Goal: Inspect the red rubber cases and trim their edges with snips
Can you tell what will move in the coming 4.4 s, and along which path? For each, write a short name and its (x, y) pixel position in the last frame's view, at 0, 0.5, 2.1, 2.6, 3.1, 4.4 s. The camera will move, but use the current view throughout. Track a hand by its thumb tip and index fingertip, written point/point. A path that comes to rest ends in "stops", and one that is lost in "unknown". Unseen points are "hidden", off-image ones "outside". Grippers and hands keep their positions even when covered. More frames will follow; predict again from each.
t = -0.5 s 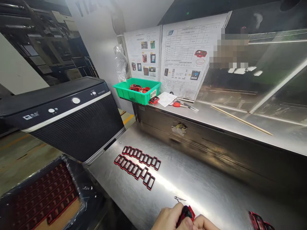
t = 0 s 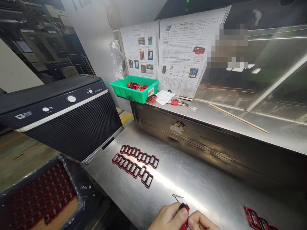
red rubber case: (184, 215) (171, 199) (185, 205) (154, 193) hidden hidden
left hand: (189, 207)/(181, 225) (168, 184)/(178, 202) (170, 191)/(174, 197) (59, 195)/(69, 205) (55, 172)/(55, 181) unknown

